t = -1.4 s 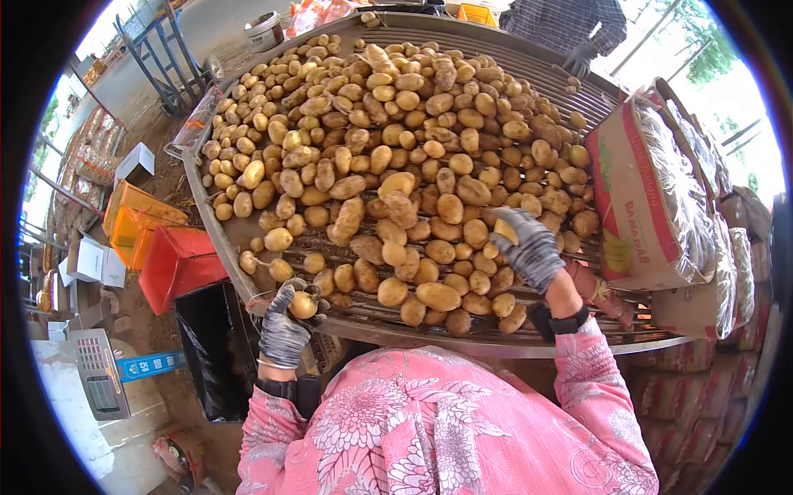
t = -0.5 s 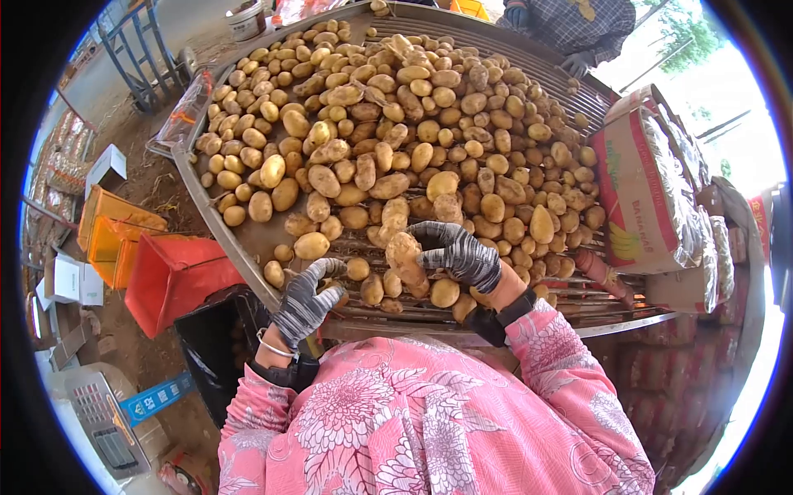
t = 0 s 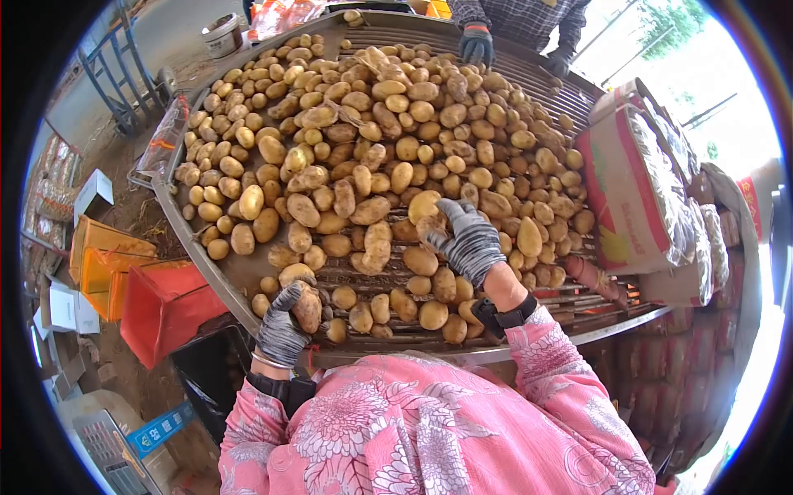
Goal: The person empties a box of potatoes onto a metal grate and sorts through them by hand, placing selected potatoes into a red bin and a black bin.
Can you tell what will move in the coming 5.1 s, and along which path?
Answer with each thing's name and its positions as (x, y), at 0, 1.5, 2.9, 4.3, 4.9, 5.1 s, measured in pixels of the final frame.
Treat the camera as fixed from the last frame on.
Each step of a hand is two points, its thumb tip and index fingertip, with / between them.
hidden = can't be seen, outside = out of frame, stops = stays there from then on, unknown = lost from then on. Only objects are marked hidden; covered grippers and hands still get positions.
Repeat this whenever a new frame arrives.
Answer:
large rough oblong potato: (306, 308) (292, 320) (286, 291) (272, 326) (268, 323) (266, 328)
large lumpy potato: (432, 228) (297, 281) (278, 246) (257, 285) (252, 284) (250, 289)
long rough potato: hidden hidden (344, 179) (292, 293) (287, 290) (284, 293)
left hand: (288, 283)/(309, 282) (272, 281)/(301, 274) (246, 253)/(284, 229) (233, 291)/(259, 271) (224, 293)/(254, 266) (231, 294)/(251, 277)
right hand: (421, 241)/(430, 209) (385, 132)/(377, 109) (349, 165)/(337, 153) (361, 169)/(361, 168) (332, 156)/(336, 118) (340, 163)/(341, 120)

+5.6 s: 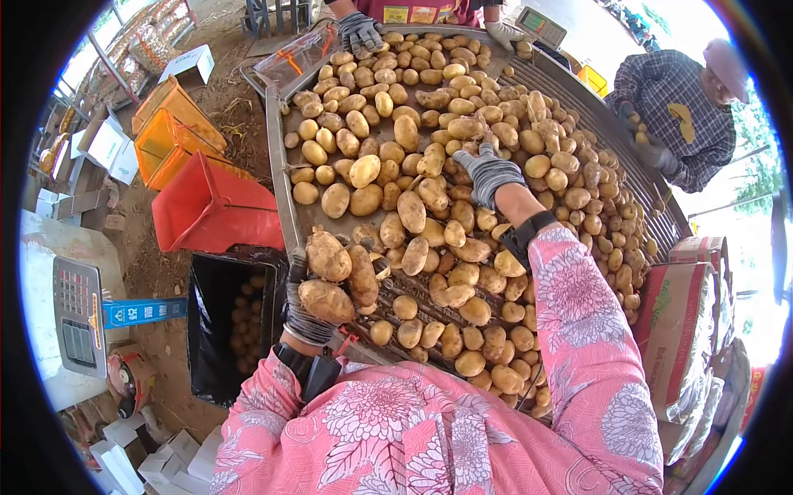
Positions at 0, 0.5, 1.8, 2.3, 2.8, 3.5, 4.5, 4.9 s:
large rough oblong potato: (326, 301) (342, 289) (338, 267) (343, 242) (362, 207) (364, 200) (324, 196) (319, 188)
large lumpy potato: (328, 256) (343, 246) (338, 216) (343, 190) (365, 158) (365, 156) (315, 156) (308, 154)
long rough potato: (361, 275) (371, 266) (380, 235) (380, 210) (397, 182) (396, 182) (353, 176) (347, 174)
handful of rough potatoes: hidden hidden (538, 309) (546, 328) (544, 327) (524, 323) (518, 328) (517, 324)
left hand: (293, 251)/(331, 237) (313, 244)/(353, 239) (296, 213)/(350, 192) (302, 189)/(364, 173) (327, 159)/(383, 150) (329, 152)/(375, 146) (283, 161)/(325, 145) (270, 158)/(317, 141)
right hand: (482, 191)/(461, 152) (477, 175)/(469, 147) (557, 312)/(550, 290) (566, 328)/(557, 310) (566, 325)/(557, 306) (550, 318)/(540, 294) (547, 324)/(537, 298) (541, 323)/(530, 298)

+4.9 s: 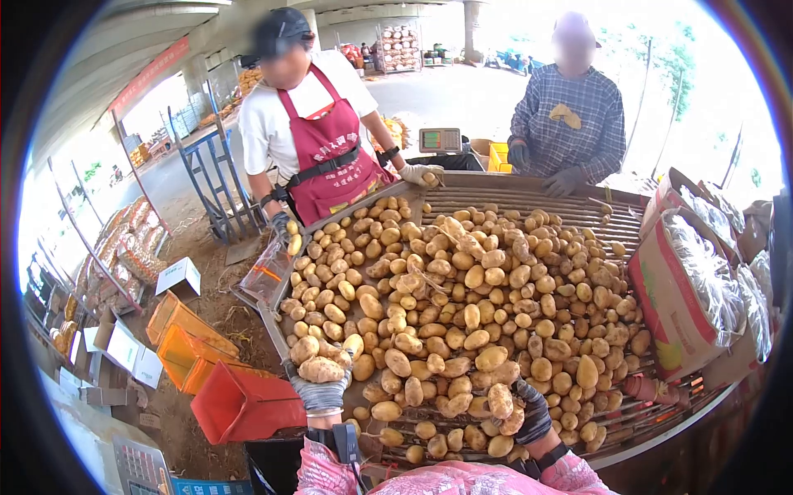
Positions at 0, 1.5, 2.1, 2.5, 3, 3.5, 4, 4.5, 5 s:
large rough oblong potato: (321, 370) (350, 456) (361, 473) (364, 475) (379, 492) (374, 487) (375, 494) (379, 484) (401, 480)
large lumpy potato: (305, 350) (329, 437) (342, 455) (345, 456) (358, 474) (352, 467) (352, 475) (359, 465) (384, 464)
long rough potato: (336, 355) (365, 439) (377, 457) (380, 457) (395, 470) (388, 464) (391, 473) (396, 463) (417, 464)
handful of rough potatoes: (503, 398) (578, 476) (584, 479) (585, 478) (587, 482) (584, 482) (582, 485) (588, 486) (605, 488)
left hand: (282, 359)/(307, 341) (306, 445)/(335, 429) (318, 464)/(346, 450) (324, 465)/(347, 454) (336, 487)/(360, 478) (329, 481)/(355, 451) (326, 489)/(355, 459) (339, 480)/(365, 452) (360, 475)/(391, 458)
right hand: (521, 387)/(504, 375) (599, 463)/(585, 457) (605, 467)/(590, 462) (606, 466)/(592, 461) (608, 468)/(594, 462) (605, 469)/(585, 468) (604, 471)/(584, 470) (610, 474)/(590, 471) (625, 477)/(609, 475)

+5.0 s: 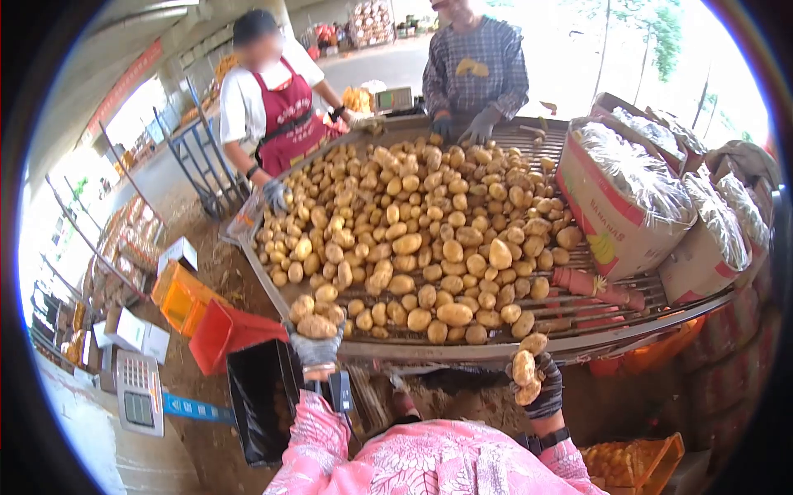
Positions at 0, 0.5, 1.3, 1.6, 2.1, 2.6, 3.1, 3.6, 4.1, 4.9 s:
large rough oblong potato: (317, 327) (337, 325) (337, 269) (334, 265) (320, 268) (391, 262) (528, 388) outside hidden hidden
large lumpy potato: (302, 308) (319, 302) (326, 243) (326, 240) (312, 246) (398, 235) (556, 378) outside hidden hidden
long rough potato: (330, 312) (351, 308) (352, 252) (350, 249) (334, 252) (414, 255) (542, 398) outside hidden hidden
handful of rough potatoes: (527, 368) (538, 370) (528, 346) (519, 337) (502, 323) (502, 328) (536, 423) outside hidden hidden
left hand: (284, 317)/(307, 302) (301, 311)/(330, 294) (308, 251)/(333, 240) (311, 248)/(328, 243) (291, 253)/(310, 242) (381, 232)/(409, 233) (555, 360)/(560, 376) outside (527, 452)/(531, 449) (341, 329)/(334, 332)
right hand: (549, 356)/(527, 351) (560, 357)/(540, 353) (552, 339)/(533, 330) (542, 329)/(524, 321) (525, 315)/(505, 307) (527, 327)/(513, 314) (557, 416)/(563, 406) outside outside (549, 324)/(552, 324)

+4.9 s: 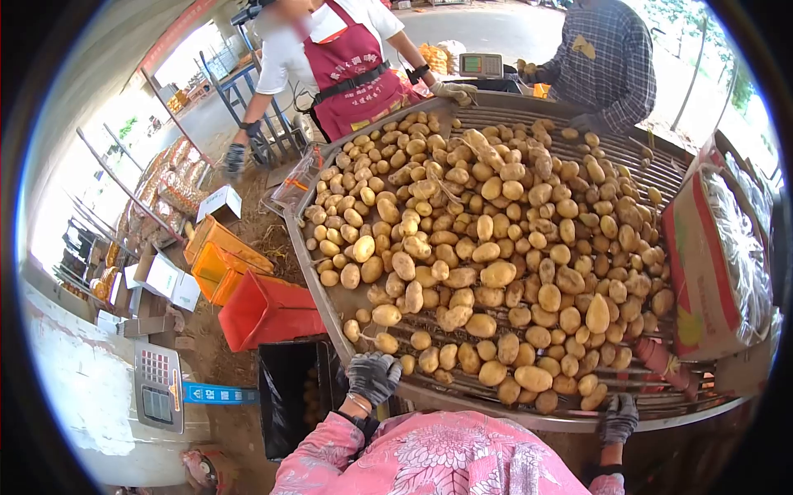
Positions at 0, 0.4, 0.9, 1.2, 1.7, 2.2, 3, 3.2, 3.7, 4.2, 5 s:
blemished oval potato: (541, 265) (541, 265) (541, 265) (541, 265) (541, 265) (541, 265) (579, 269) (584, 270) (562, 282) (513, 315) (443, 302)
left hand: (400, 367)/(390, 366) (399, 367)/(391, 365) (400, 347)/(398, 342) (394, 299)/(389, 285) (467, 295)/(471, 268) (458, 309)/(461, 295) (452, 322)/(457, 302) (474, 303)/(476, 297) (544, 300)/(545, 286) (511, 318)/(520, 303) (357, 298)/(377, 302)
right hand: (616, 399)/(618, 399) (616, 401)/(618, 401) (614, 401)/(616, 400) (614, 400)/(618, 397) (614, 399)/(617, 397) (614, 399)/(617, 397) (561, 286)/(577, 259) (561, 284)/(576, 260) (549, 306)/(563, 273) (519, 335)/(533, 302) (573, 348)/(583, 335)

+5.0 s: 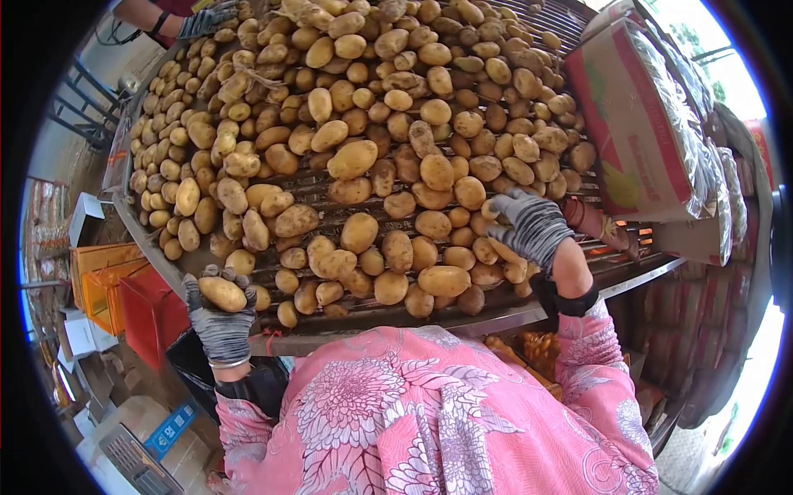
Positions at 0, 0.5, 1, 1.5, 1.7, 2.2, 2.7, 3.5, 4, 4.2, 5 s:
smooth oval potato: (223, 293) (219, 315) (278, 317) (244, 341) (263, 316) (247, 355) (254, 378) (389, 311) (477, 328) (475, 324) (465, 305)
small smooth potato: hidden hidden (289, 270) (246, 307) (274, 285) (251, 321) (249, 341) (413, 267) (442, 272) (452, 275) (490, 282)
knobby potato: (330, 259) (330, 259) (308, 243) (286, 226) (296, 224) (245, 317) (246, 340) (362, 248) (491, 269) (524, 283) hidden
long brown potato: hidden hidden hidden hidden hidden (206, 243) (277, 258) (470, 289) (536, 318) hidden hidden
left hand: (187, 279)/(212, 270) (187, 300)/(206, 297) (256, 268)/(284, 246) (220, 318)/(237, 292) (234, 278)/(265, 264) (209, 327)/(231, 302) (211, 361)/(228, 331) (336, 265)/(393, 239) (484, 305)/(503, 282) (555, 311)/(541, 294) (464, 263)/(491, 254)
right hand: (488, 235)/(496, 214) (369, 264)/(363, 254) (309, 278)/(294, 243) (277, 239)/(274, 208) (281, 208)/(280, 215) (200, 247)/(195, 230) (233, 255)/(226, 245) (466, 292)/(469, 242) (533, 321)/(535, 273) (544, 349)/(559, 291) (585, 393)/(586, 394)

